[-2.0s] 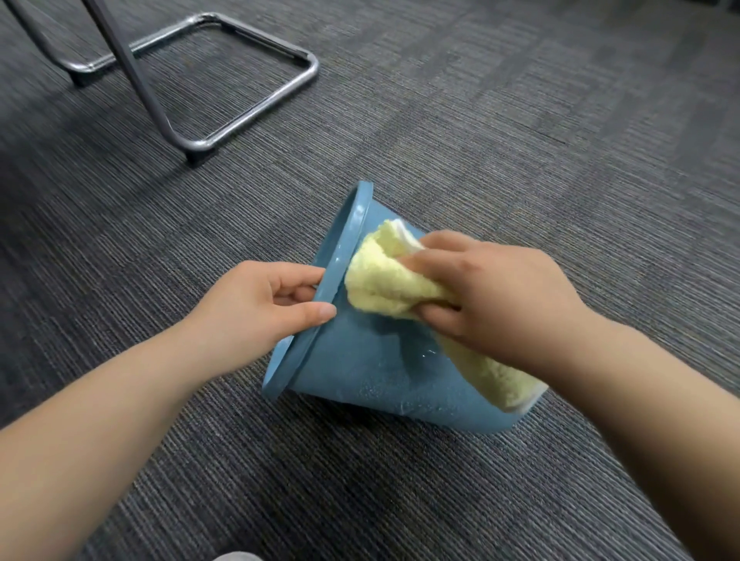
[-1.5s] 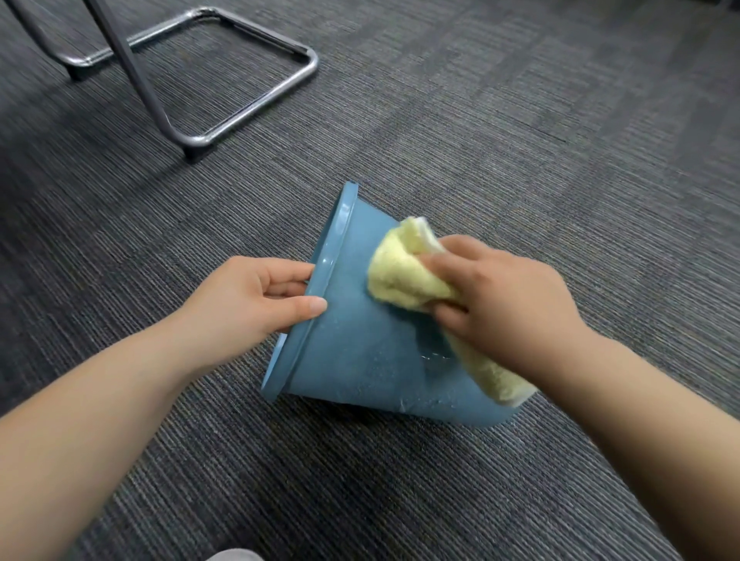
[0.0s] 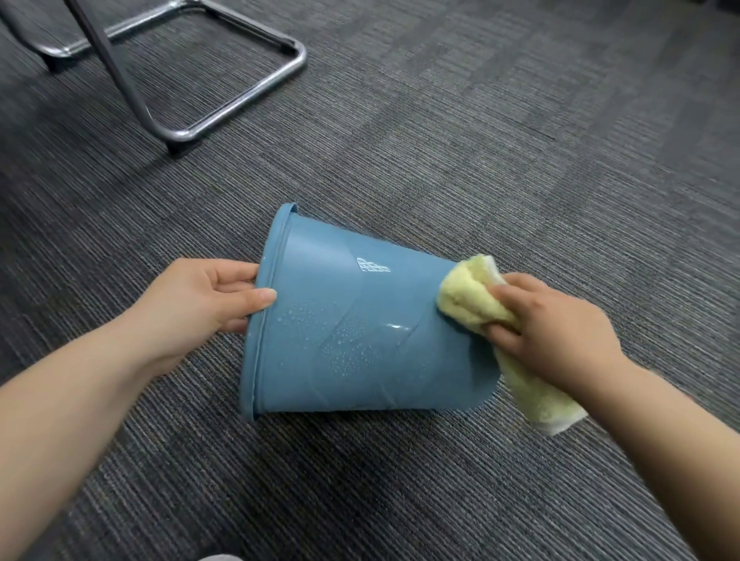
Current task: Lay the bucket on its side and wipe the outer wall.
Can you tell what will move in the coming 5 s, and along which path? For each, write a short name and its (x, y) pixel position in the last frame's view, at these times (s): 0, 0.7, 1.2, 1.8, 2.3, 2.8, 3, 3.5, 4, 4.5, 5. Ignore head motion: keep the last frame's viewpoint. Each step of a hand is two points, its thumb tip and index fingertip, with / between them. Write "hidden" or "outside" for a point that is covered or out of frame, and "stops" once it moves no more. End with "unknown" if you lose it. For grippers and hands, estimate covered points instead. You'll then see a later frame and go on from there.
blue plastic bucket: (361, 320) (357, 318) (357, 314) (367, 310) (374, 308) (363, 323) (362, 318) (367, 300) (367, 298) (373, 299) (374, 298)
yellow cleaning cloth: (499, 335) (492, 343) (503, 340) (523, 345) (428, 280) (393, 286) (403, 291) (435, 302) (434, 309) (444, 325) (454, 329)
left hand: (279, 290)/(288, 271) (273, 281)/(283, 266) (277, 286)/(279, 262) (274, 345)/(279, 327) (314, 317)/(334, 310) (315, 321)/(335, 306) (313, 320)/(330, 302) (300, 307)/(315, 285) (296, 306)/(310, 286) (296, 301)/(306, 263) (285, 300)/(294, 248)
right hand: (479, 323)/(475, 292) (472, 332)/(466, 302) (479, 313)/(483, 298) (498, 307)/(507, 299) (415, 285)/(401, 240) (397, 298)/(374, 258) (402, 307)/(387, 264) (432, 306)/(419, 266) (431, 319)/(416, 278) (442, 335)/(424, 297) (452, 340)/(434, 301)

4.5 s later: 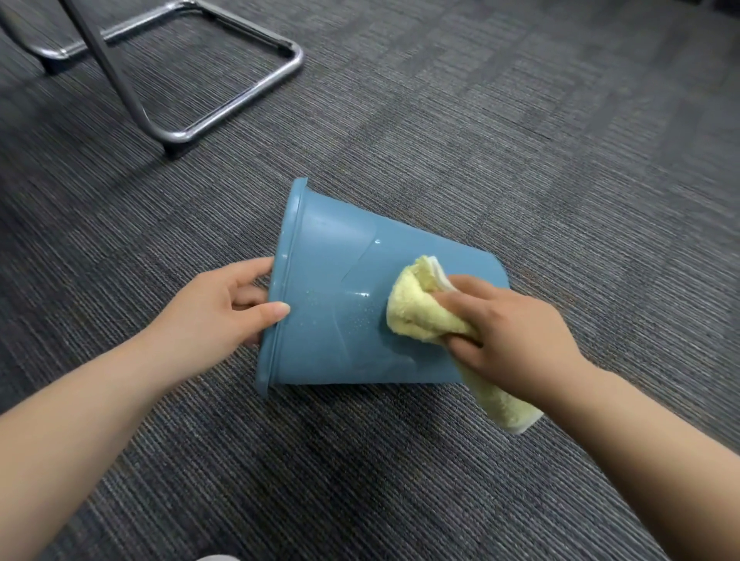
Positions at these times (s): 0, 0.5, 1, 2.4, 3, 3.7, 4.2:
blue plastic bucket: (368, 297) (369, 297) (368, 293) (375, 297) (392, 270) (345, 293) (364, 291)
yellow cleaning cloth: (439, 324) (449, 328) (497, 334) (440, 277) (335, 321) (392, 300) (400, 321)
left hand: (290, 300)/(300, 261) (280, 299)/(289, 247) (280, 299)/(289, 245) (310, 305)/(312, 237) (299, 288)/(304, 230) (293, 286)/(302, 252) (282, 279)/(284, 237)
right hand: (437, 333)/(419, 295) (447, 339)/(429, 299) (490, 338)/(476, 302) (425, 263)/(425, 243) (376, 371)/(346, 327) (405, 329)/(384, 282) (412, 357)/(393, 310)

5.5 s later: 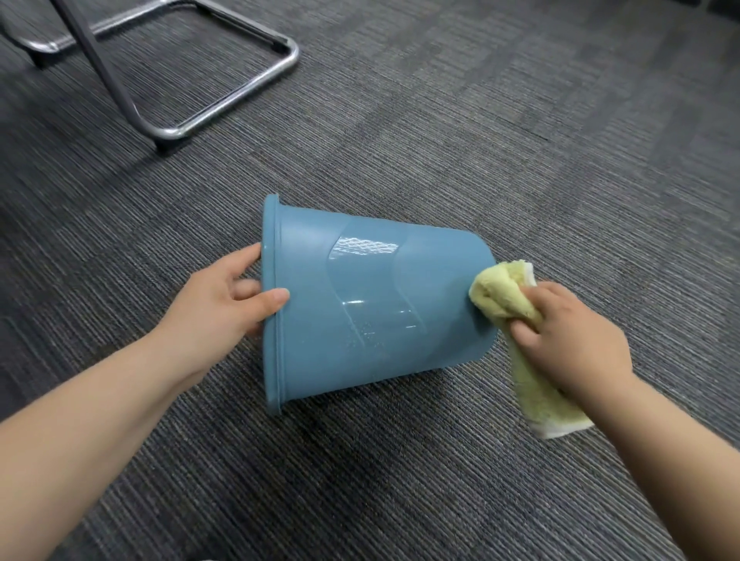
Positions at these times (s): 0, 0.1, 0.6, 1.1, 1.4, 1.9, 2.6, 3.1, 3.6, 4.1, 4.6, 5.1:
blue plastic bucket: (372, 301) (367, 302) (338, 351) (348, 325) (350, 318) (347, 331) (352, 319) (350, 316) (342, 312) (342, 308) (348, 305) (349, 303)
yellow cleaning cloth: (526, 349) (529, 349) (502, 375) (518, 356) (499, 329) (391, 295) (435, 295) (434, 311) (426, 315) (468, 330) (494, 333) (518, 338)
left hand: (286, 286)/(275, 225) (276, 263)/(267, 214) (253, 240)/(241, 242) (257, 326)/(274, 297) (264, 289)/(283, 262) (282, 293)/(299, 263) (283, 287)/(299, 262) (272, 283)/(290, 258) (266, 273)/(284, 248) (255, 269)/(268, 245) (253, 272)/(266, 249) (248, 269)/(260, 248)
right hand: (511, 315)/(510, 295) (513, 313)/(513, 290) (470, 329)/(471, 302) (499, 310)/(498, 300) (464, 283)/(461, 268) (363, 273)/(349, 239) (414, 266)/(408, 243) (414, 291)/(403, 265) (411, 303)/(400, 279) (447, 309)/(435, 283) (471, 308)/(459, 284) (497, 312)/(492, 292)

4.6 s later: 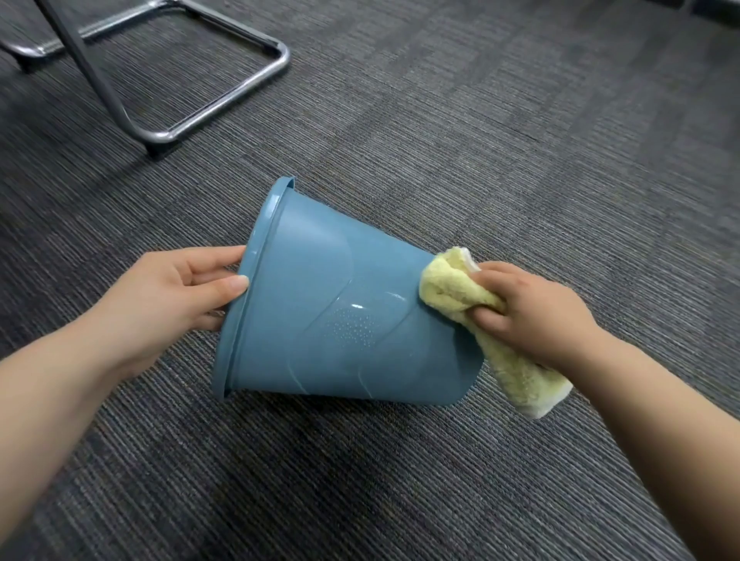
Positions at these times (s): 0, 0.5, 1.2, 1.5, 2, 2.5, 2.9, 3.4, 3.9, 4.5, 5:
blue plastic bucket: (341, 304) (342, 302) (344, 301) (343, 305) (346, 297) (372, 332) (368, 335) (364, 333) (361, 334) (340, 340) (339, 329)
yellow cleaning cloth: (486, 330) (509, 335) (525, 344) (430, 301) (482, 313) (473, 295) (414, 286) (413, 292) (424, 293) (407, 329) (444, 337)
left hand: (247, 273)/(259, 250) (241, 271)/(253, 250) (251, 260)/(265, 237) (277, 257)/(290, 240) (279, 305)/(287, 239) (310, 283)/(305, 262) (307, 281)/(325, 242) (294, 278)/(307, 244) (300, 280)/(310, 243) (282, 276)/(294, 251) (277, 271)/(289, 242)
right hand: (463, 305)/(450, 282) (488, 309)/(483, 290) (498, 310)/(487, 287) (409, 283)/(395, 252) (449, 275)/(439, 257) (435, 255)/(428, 221) (383, 257)/(365, 236) (392, 270)/(385, 252) (402, 266)/(389, 247) (389, 314)/(372, 291) (419, 315)/(406, 291)

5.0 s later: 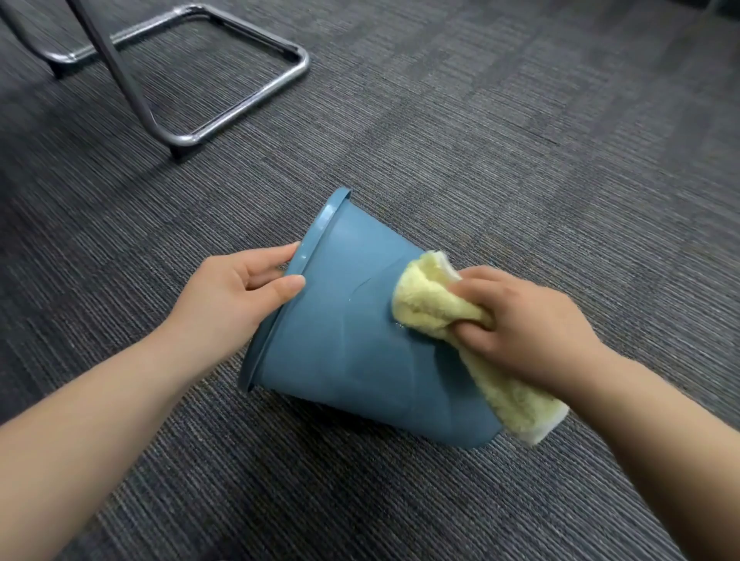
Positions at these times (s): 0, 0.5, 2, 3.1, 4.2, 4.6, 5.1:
blue plastic bucket: (364, 331) (364, 329) (369, 324) (390, 325) (363, 320) (353, 314) (364, 317)
yellow cleaning cloth: (468, 341) (484, 345) (465, 347) (540, 356) (441, 315) (428, 311) (444, 324)
left hand: (304, 273)/(318, 244) (290, 271)/(301, 244) (287, 266)/(289, 229) (308, 338)/(324, 256) (320, 254)/(341, 257) (297, 248)/(314, 250) (283, 247)/(299, 257)
right hand: (443, 319)/(430, 294) (458, 318)/(452, 296) (460, 355)/(443, 316) (523, 318)/(532, 314) (421, 304)/(415, 267) (425, 313)/(413, 267) (440, 338)/(430, 291)

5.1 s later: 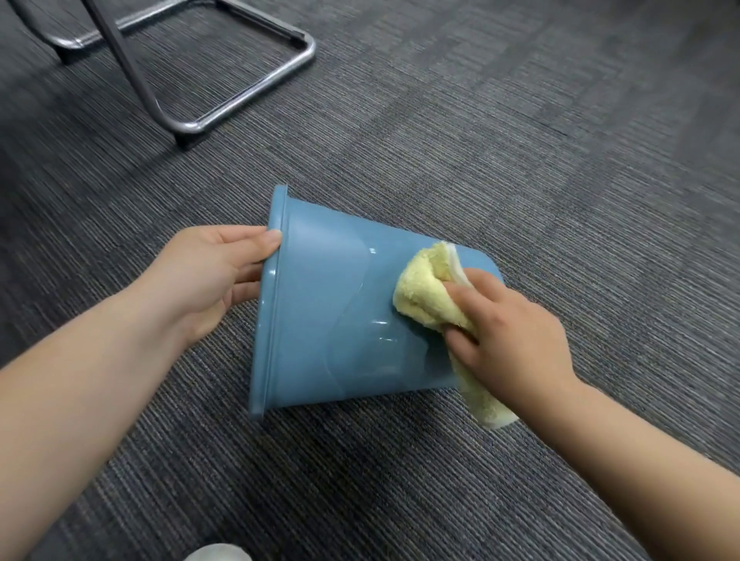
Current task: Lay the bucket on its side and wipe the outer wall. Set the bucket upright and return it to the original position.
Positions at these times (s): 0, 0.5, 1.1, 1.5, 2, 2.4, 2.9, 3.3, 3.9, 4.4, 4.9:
blue plastic bucket: (364, 305) (368, 310) (368, 312) (367, 302) (379, 301) (389, 317) (393, 254) (407, 284) hidden hidden hidden
yellow cleaning cloth: (445, 315) (493, 335) (476, 327) (424, 321) (441, 327) (514, 352) (555, 337) (601, 325) (513, 108) hidden hidden
left hand: (284, 233)/(299, 243) (278, 238)/(287, 243) (275, 240)/(286, 245) (296, 242)/(308, 246) (300, 246)/(315, 244) (319, 253)/(326, 249) (361, 264)/(374, 244) (415, 407)/(424, 393) outside/(508, 56) unknown
right hand: (440, 328)/(432, 281) (486, 330)/(490, 295) (470, 342)/(468, 301) (424, 344)/(411, 307) (429, 325)/(420, 284) (494, 312)/(492, 290) (533, 297)/(531, 271) (590, 283)/(588, 262) (491, 147)/(477, 92) unknown

